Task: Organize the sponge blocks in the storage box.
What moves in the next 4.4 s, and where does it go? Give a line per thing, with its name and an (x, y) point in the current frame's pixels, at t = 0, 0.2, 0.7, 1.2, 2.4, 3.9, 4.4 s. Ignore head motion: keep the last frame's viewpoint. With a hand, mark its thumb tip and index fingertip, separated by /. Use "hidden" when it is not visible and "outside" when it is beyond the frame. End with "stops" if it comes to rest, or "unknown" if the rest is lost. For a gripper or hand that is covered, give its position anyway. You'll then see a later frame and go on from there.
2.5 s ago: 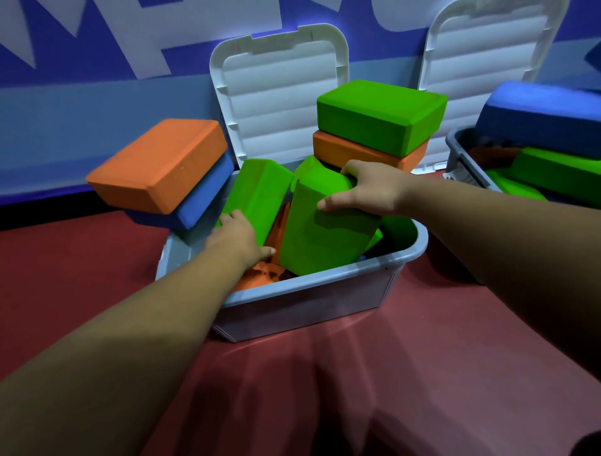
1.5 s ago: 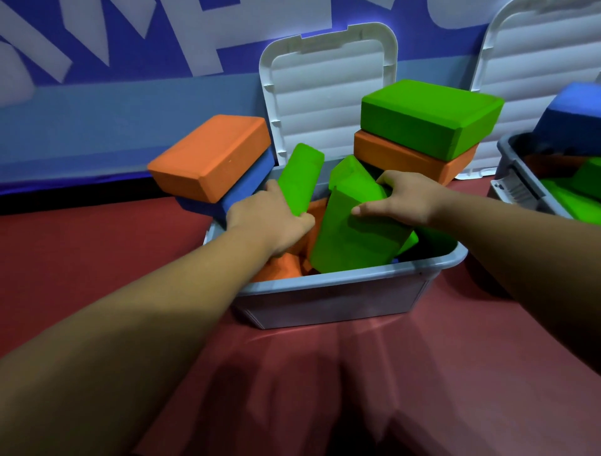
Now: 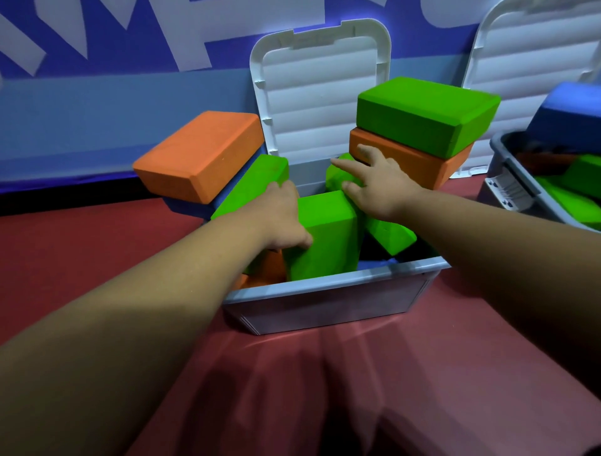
green sponge block: (322, 235) (322, 235) (309, 228) (291, 238) (276, 253) (291, 228) (266, 89)
green sponge block: (374, 214) (375, 214) (377, 208) (347, 209) (335, 217) (357, 218) (370, 141)
left hand: (313, 247)/(293, 199) (305, 250)/(287, 204) (292, 236)/(264, 203) (307, 205)/(284, 161) (340, 205)/(295, 169) (308, 219)/(286, 207) (243, 50)/(237, 50)
right hand: (344, 184)/(335, 165) (341, 173)/(340, 175) (343, 198)/(371, 173) (356, 158)/(360, 163) (366, 226)/(381, 199) (389, 247)/(380, 183) (389, 128)/(379, 122)

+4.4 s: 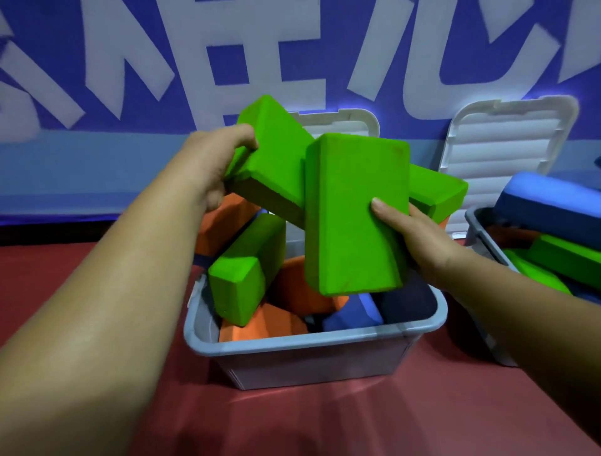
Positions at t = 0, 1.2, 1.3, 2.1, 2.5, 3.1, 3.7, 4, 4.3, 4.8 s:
green sponge block: (272, 160) (357, 136) (363, 140) (359, 157) (360, 157) (360, 162) stops
green sponge block: (358, 213) (442, 161) (446, 160) (438, 177) (440, 177) stops
orange sponge block: (305, 291) (305, 291) (305, 291) (305, 291) (305, 291) (305, 291) (317, 278) (324, 283) (322, 293) (315, 286)
blue sponge block: (355, 314) (355, 314) (355, 314) (355, 314) (355, 314) (355, 314) (348, 303) (344, 302) (341, 309) (333, 305)
left hand: (259, 145)/(253, 141) (347, 149)/(344, 148) (357, 149)/(351, 148) (361, 162)/(351, 179) (362, 173)/(346, 199) (349, 278)/(347, 275) (312, 308)/(320, 279) (309, 285)/(325, 251) (311, 277)/(331, 255) (298, 276)/(301, 254)
right hand: (372, 209)/(365, 201) (486, 144)/(479, 164) (495, 142)/(484, 164) (469, 169)/(459, 185) (497, 160)/(459, 197) (406, 289)/(404, 299) (364, 313)/(372, 318) (351, 317)/(366, 321) (349, 326)/(363, 320) (353, 311)/(364, 312)

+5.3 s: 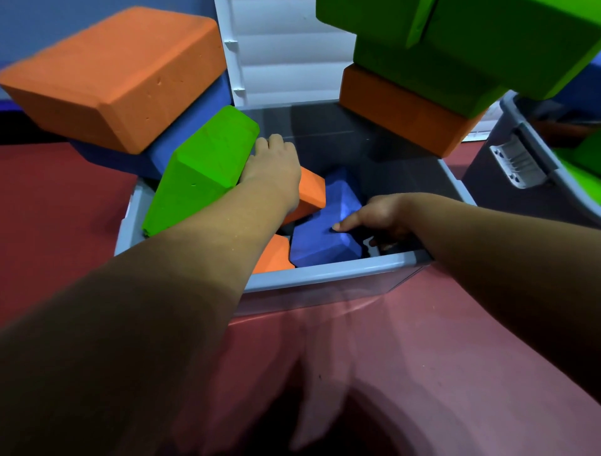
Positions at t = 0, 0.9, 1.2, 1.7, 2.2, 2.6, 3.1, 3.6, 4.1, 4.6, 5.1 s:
green sponge block: (202, 171) (202, 171) (202, 171) (202, 171) (202, 171) (202, 171) (202, 171) (202, 171) (202, 171) (202, 171) (270, 212)
orange sponge block: (304, 194) (332, 174) (325, 163) (335, 152) (326, 144) (351, 133) (355, 140) (370, 146) (374, 152) (366, 153) (366, 153)
blue sponge block: (326, 226) (379, 223) (393, 212) (400, 210) (397, 210) (398, 211) (402, 211) (402, 212) (405, 216) (392, 230) (399, 186)
left hand: (281, 191)/(279, 151) (353, 165)/(290, 158) (349, 155)/(291, 161) (365, 133)/(312, 152) (343, 115)/(300, 142) (355, 139)/(353, 161) (360, 158)/(357, 159) (376, 154)/(367, 169) (379, 159)/(363, 179) (336, 169)/(333, 182) (259, 205)/(237, 180)
right hand: (333, 232)/(349, 233) (360, 212)/(386, 168) (365, 207)/(403, 171) (377, 211)/(406, 174) (374, 199)/(401, 160) (370, 203)/(395, 157) (371, 207)/(389, 148) (380, 207)/(398, 176) (383, 197)/(403, 178) (356, 198)/(390, 155) (283, 245)/(301, 196)

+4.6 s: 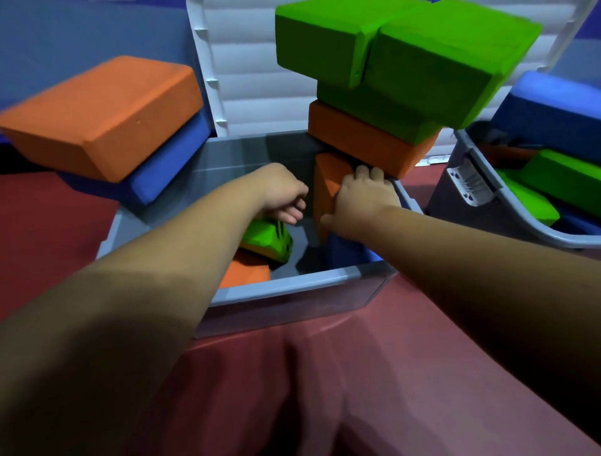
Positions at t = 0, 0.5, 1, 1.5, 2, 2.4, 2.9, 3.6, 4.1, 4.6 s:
green sponge block: (260, 238) (217, 236) (247, 239) (268, 242) (282, 250) (294, 247) (308, 245) (310, 247) (313, 243) (316, 242)
blue sponge block: (349, 246) (353, 206) stops
orange sponge block: (242, 272) (242, 272) (234, 264) (229, 260) (242, 225) (266, 201) (267, 203) (295, 177) (303, 179) (304, 179)
left hand: (303, 192)/(302, 204) (232, 226)/(212, 204) (201, 257)/(198, 240) (217, 256)/(192, 241) (254, 212)/(216, 182) (284, 180)/(239, 158) (287, 176)/(226, 176) (309, 158)/(282, 178) (318, 172)/(303, 201) (309, 188)/(308, 204)
right hand: (321, 218)/(352, 179) (254, 263)/(272, 217) (268, 221)/(302, 218) (280, 241)/(319, 218) (310, 273)/(327, 266) (310, 266)/(321, 261) (292, 257)/(320, 202) (307, 241)/(306, 212) (310, 239)/(316, 212) (309, 234)/(317, 197)

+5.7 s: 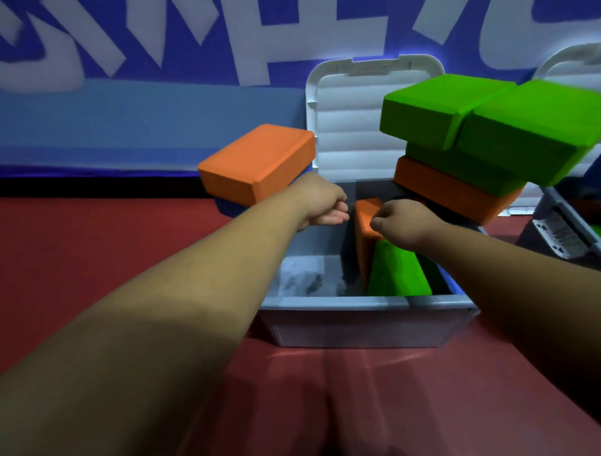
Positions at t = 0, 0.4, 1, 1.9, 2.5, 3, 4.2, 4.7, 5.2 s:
orange sponge block: (258, 163) (258, 163) (264, 171) (348, 184) (373, 209) (366, 197) (352, 210) stops
blue sponge block: (235, 206) (235, 206) (228, 214) (250, 156) (308, 267) (320, 263) (346, 272) (354, 273) (365, 272)
left hand: (341, 199)/(341, 205) (206, 126)/(217, 134) (206, 165)/(217, 185) (265, 128)/(227, 110) (338, 255)/(313, 230) (347, 244)/(326, 235) (359, 256)/(341, 231) (368, 263)/(349, 248) (360, 259)/(353, 257)
right hand: (374, 224)/(381, 235) (288, 186)/(289, 197) (264, 188)/(280, 202) (389, 162)/(389, 175) (380, 162)/(410, 168) (362, 177)/(374, 191) (364, 199)/(377, 218) (357, 206)/(369, 225) (361, 209)/(374, 214)

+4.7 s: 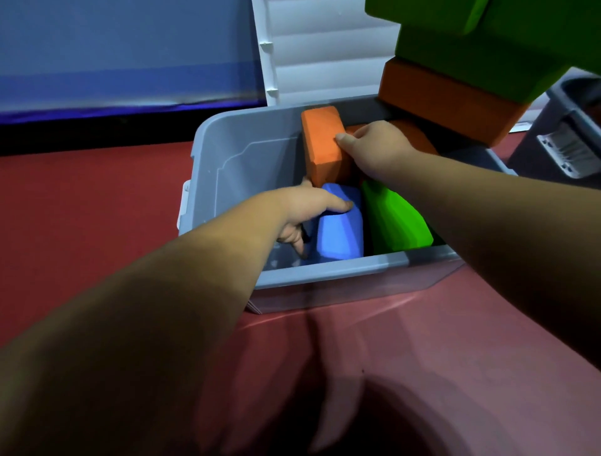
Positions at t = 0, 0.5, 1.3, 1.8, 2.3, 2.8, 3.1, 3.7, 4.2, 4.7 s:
green sponge block: (424, 13) (424, 13) (424, 13) (424, 13) (424, 13) (424, 13) outside outside (259, 20) (224, 130)
green sponge block: (547, 28) (547, 28) (547, 28) (547, 28) (547, 28) (547, 28) (544, 13) outside outside (332, 90)
orange sponge block: (325, 145) (328, 148) (326, 160) (334, 167) stops
blue sponge block: (340, 224) (353, 220) stops
left hand: (358, 210)/(329, 192) (345, 206)/(335, 203) (351, 205)/(326, 157) (342, 190)/(326, 178) (383, 137)/(379, 147) (467, 52)/(441, 72) outside outside (310, 34)/(295, 45) (221, 74)/(156, 92)
right hand: (338, 135)/(353, 160) (343, 139)/(358, 146) (338, 167)/(339, 149) (378, 153)/(367, 162) (506, 147)/(492, 154) outside outside outside outside/(507, 4) (421, 24)/(409, 61)

